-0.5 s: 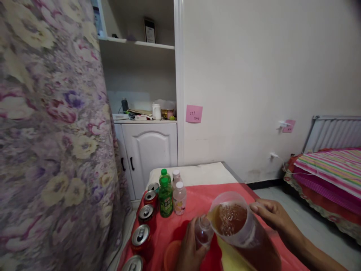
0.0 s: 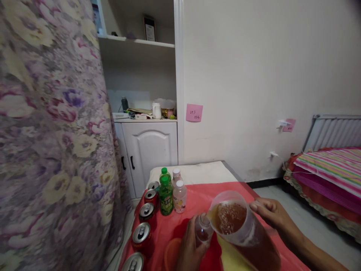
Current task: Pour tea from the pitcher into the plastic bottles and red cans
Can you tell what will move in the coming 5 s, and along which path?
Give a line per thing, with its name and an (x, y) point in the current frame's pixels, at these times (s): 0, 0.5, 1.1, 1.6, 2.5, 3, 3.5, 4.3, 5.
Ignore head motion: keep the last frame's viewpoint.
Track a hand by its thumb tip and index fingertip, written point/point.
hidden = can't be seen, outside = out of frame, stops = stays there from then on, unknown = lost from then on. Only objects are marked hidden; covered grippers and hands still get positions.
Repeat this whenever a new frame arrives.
right hand: (249, 201)/(267, 214) (248, 202)/(266, 215) (248, 201)/(265, 214) (248, 202)/(264, 214) (247, 202)/(264, 214) (247, 201)/(263, 214) (245, 202)/(262, 214) (246, 202)/(264, 213) (252, 207)/(269, 222)

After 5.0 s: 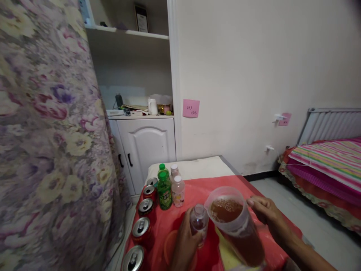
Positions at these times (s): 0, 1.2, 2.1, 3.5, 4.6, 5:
translucent plastic pitcher: (234, 224) (232, 213) (232, 214) stops
clear bottle with pink label: (199, 224) (196, 220) (198, 220) (205, 238) outside outside
left hand: (202, 234)/(197, 208) (198, 225)/(189, 203) (200, 227)/(191, 204) (208, 250)/(197, 214) outside outside
right hand: (247, 199)/(263, 211) (256, 202)/(263, 219) (258, 206)/(262, 222) outside/(219, 232) unknown

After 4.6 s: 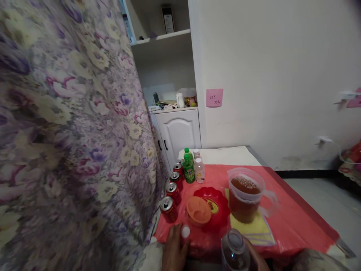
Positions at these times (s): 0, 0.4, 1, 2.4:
clear bottle with pink label: (229, 237) (235, 252) (231, 251) (230, 254)
white bottle cap: (186, 232) (187, 233) (216, 234) (227, 239)
left hand: (185, 239)/(182, 225) (188, 235)/(188, 227) (224, 247)/(220, 224) (230, 260)/(227, 226)

